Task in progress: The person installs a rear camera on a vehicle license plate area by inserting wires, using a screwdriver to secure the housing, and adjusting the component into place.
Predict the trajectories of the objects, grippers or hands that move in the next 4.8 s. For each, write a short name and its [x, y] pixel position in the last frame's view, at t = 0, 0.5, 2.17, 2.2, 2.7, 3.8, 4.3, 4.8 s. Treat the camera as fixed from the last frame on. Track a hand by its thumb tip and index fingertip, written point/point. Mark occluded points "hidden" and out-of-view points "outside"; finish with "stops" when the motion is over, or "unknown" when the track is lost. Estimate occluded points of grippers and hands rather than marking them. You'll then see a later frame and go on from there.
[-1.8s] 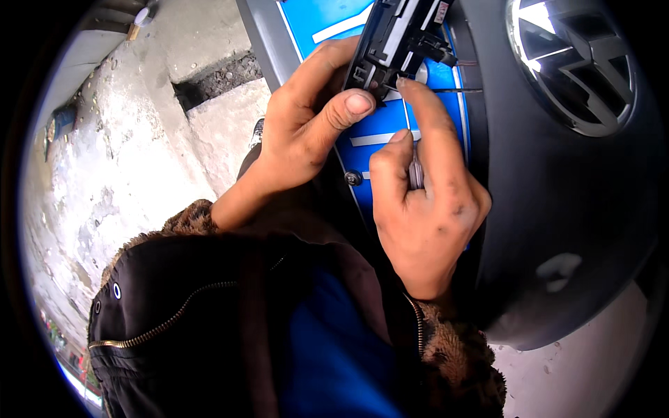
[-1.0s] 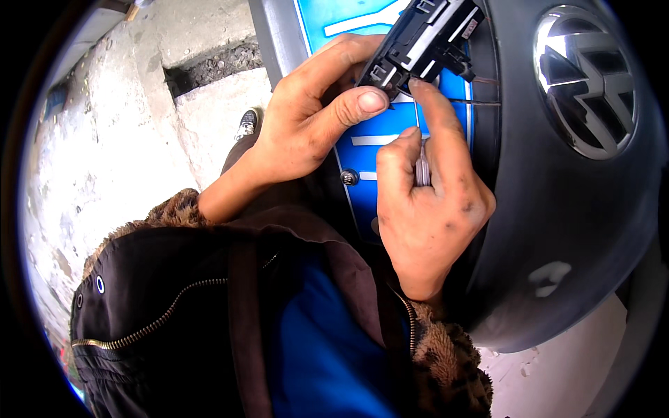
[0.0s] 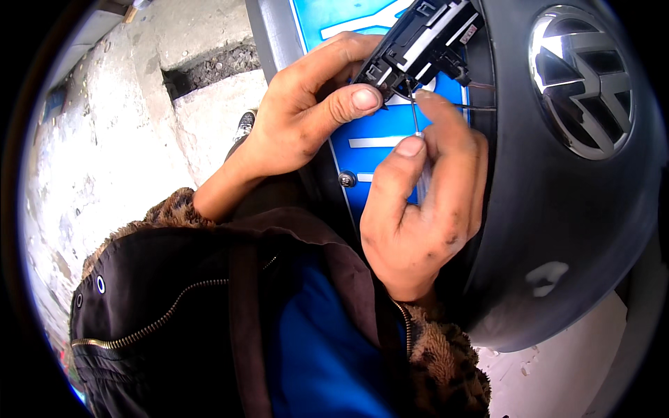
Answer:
black rear camera handle housing: [421, 42] [426, 49] [425, 53] [426, 53] [427, 49] [440, 38] [437, 37] [435, 34]
small clear-handled screwdriver: [419, 144] [431, 153] [434, 137] [433, 136] [430, 134] [440, 134] [432, 137] [432, 126]
left hand: [376, 100]/[390, 55] [379, 100]/[395, 51] [373, 95]/[399, 54] [373, 96]/[401, 54] [375, 93]/[401, 50] [381, 84]/[408, 41] [374, 80]/[394, 39] [377, 78]/[397, 38]
right hand: [407, 133]/[425, 102] [416, 123]/[443, 118] [428, 127]/[433, 131] [429, 126]/[436, 130] [422, 127]/[433, 129] [437, 113]/[439, 130] [424, 117]/[432, 131] [422, 114]/[427, 139]

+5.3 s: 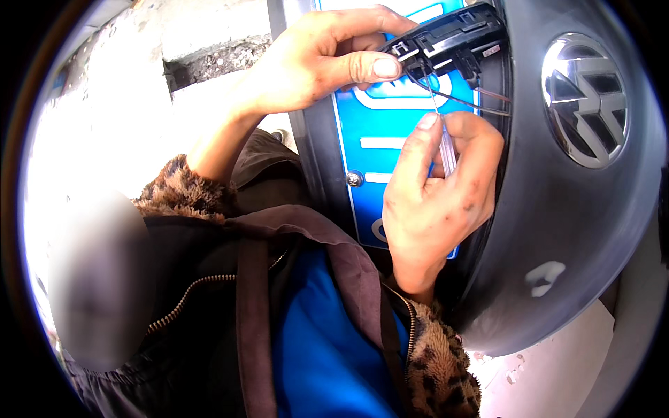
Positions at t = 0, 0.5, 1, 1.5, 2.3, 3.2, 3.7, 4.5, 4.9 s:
black rear camera handle housing: [447, 43] [445, 41] [447, 38] [443, 40] [434, 38] [429, 46] [427, 42] [424, 41] [418, 41]
small clear-handled screwdriver: [440, 123] [437, 126] [445, 114] [440, 120] [426, 135] [412, 129] [412, 121] [413, 123] [411, 128]
left hand: [397, 74]/[413, 42] [389, 67]/[409, 35] [401, 70]/[418, 30] [395, 73]/[412, 36] [391, 69]/[406, 35] [373, 76]/[390, 32] [383, 74]/[400, 30] [376, 69]/[392, 27] [363, 68]/[380, 25]
right hand: [433, 108]/[447, 120] [425, 107]/[438, 127] [431, 95]/[440, 119] [432, 107]/[443, 119] [422, 121]/[433, 131] [404, 117]/[419, 125] [408, 113]/[424, 118] [404, 112]/[415, 127] [400, 122]/[414, 128]

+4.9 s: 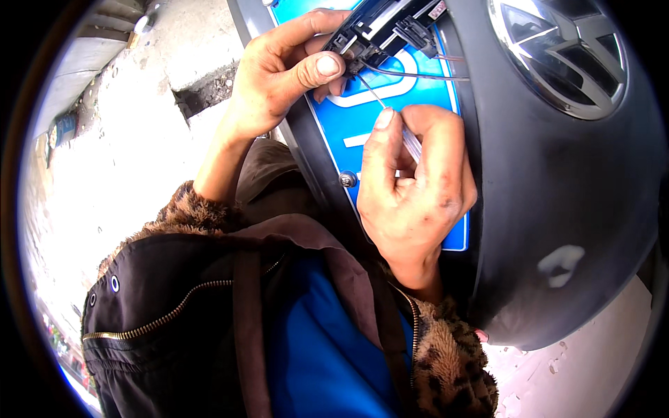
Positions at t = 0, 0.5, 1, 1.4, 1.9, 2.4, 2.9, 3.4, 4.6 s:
black rear camera handle housing: [385, 25] [379, 24] [378, 57] [397, 55] [404, 41] [423, 25] [453, 38] [447, 39] [447, 4]
small clear-handled screwdriver: [395, 120] [387, 138] [399, 130] [422, 184] [416, 169] [427, 171] [450, 182] [440, 142] [435, 83]
left hand: [329, 68]/[346, 19] [342, 67]/[352, 25] [335, 77]/[364, 60] [388, 97]/[394, 30] [397, 81]/[380, 19] [409, 35]/[395, 5] [433, 7]/outside [410, 10]/outside outside
right hand: [382, 116]/[398, 119] [395, 124]/[393, 143] [402, 139]/[413, 129] [412, 185]/[435, 179] [411, 175]/[432, 163] [418, 173]/[440, 160] [445, 187]/[458, 174] [427, 129]/[445, 136] [440, 47]/[465, 70]

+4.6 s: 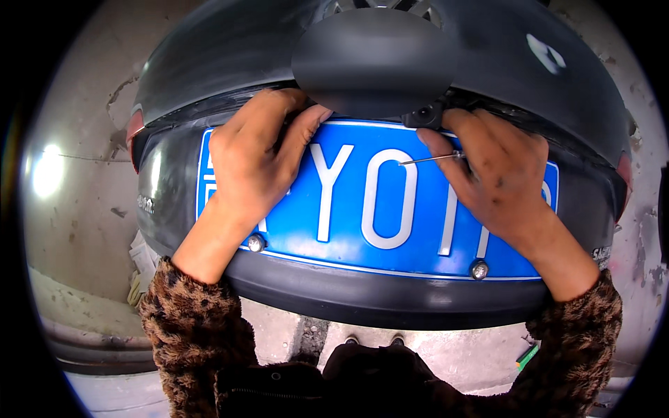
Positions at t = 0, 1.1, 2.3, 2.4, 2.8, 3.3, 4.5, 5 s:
black rear camera handle housing: [382, 113] [332, 129] [304, 130] [303, 130] [337, 137] [535, 147] [611, 117] [588, 122]
small clear-handled screwdriver: [456, 155] [413, 191] [384, 183] [384, 179] [402, 169] [543, 163] hidden hidden
left hand: [323, 113]/[304, 100] [275, 151]/[262, 135] [252, 158]/[241, 138] [249, 159]/[239, 142] [243, 172]/[233, 159] [370, 55]/[342, 35] [517, 127]/[516, 121] [513, 125]/[520, 107]
right hand: [422, 136]/[449, 123] [395, 164]/[409, 151] [371, 157]/[384, 151] [363, 157]/[387, 154] [362, 169]/[394, 138] [488, 170]/[534, 135] [613, 155]/[604, 147] [587, 154]/[593, 146]

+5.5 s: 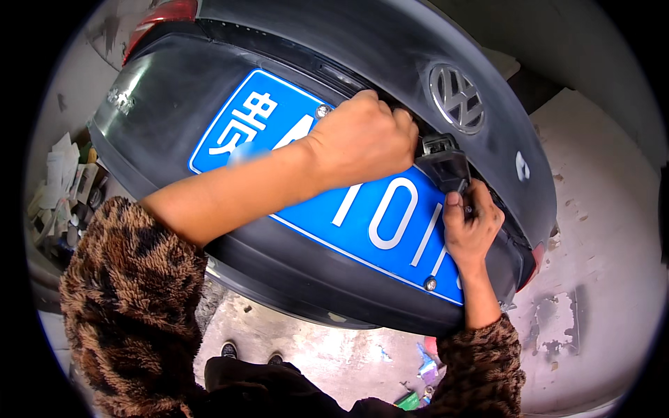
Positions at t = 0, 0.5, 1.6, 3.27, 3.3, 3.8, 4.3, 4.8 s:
black rear camera handle housing: [443, 163] [418, 149] [388, 125] [362, 102] stops
small clear-handled screwdriver: hidden [445, 206] [420, 181] [406, 155] [406, 154] [408, 154] [405, 155] [400, 154]
left hand: [382, 136]/[384, 126] [354, 150]/[364, 122] [350, 103]/[342, 89] [327, 72]/[369, 25] [328, 71]/[368, 24] [330, 75]/[367, 24] [328, 77]/[373, 29] [338, 83]/[363, 23]
right hand: [442, 190]/[459, 184] [421, 184]/[450, 173] [402, 157]/[420, 170] [378, 138]/[400, 149] [378, 137]/[400, 148] [377, 136]/[397, 147] [372, 137]/[400, 148] [368, 137]/[401, 150]

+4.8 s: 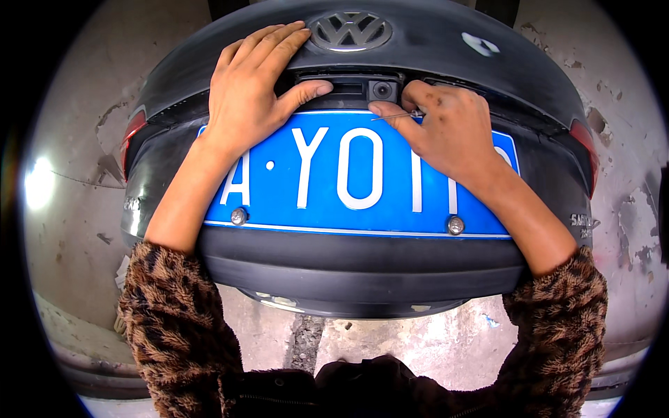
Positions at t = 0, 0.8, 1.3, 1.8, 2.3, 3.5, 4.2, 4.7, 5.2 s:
black rear camera handle housing: [348, 89] [350, 81] [349, 73] [346, 79] [350, 84] [356, 80] [352, 80] [350, 80] hidden
small clear-handled screwdriver: [413, 114] [415, 101] [409, 91] [405, 97] [428, 107] [413, 105] [407, 70] [409, 71] hidden
dark gray trunk lid with blue license plate: [350, 66] [349, 59] [345, 50] [346, 57] [350, 55] [351, 58] [350, 58] [350, 57] [352, 92]
left hand: [323, 87]/[306, 30] [320, 79]/[301, 33] [317, 65]/[302, 29] [323, 79]/[305, 26] [328, 93]/[314, 24] [328, 76]/[317, 35] [330, 86]/[309, 33] [325, 92]/[314, 32] [312, 91]/[312, 35]
right hand: [376, 115]/[413, 111] [374, 105]/[405, 96] [368, 97]/[401, 88] [366, 109]/[408, 98] [388, 124]/[417, 106] [389, 101]/[408, 80] [390, 97]/[401, 44] [391, 95]/[399, 43] [408, 93]/[406, 49]

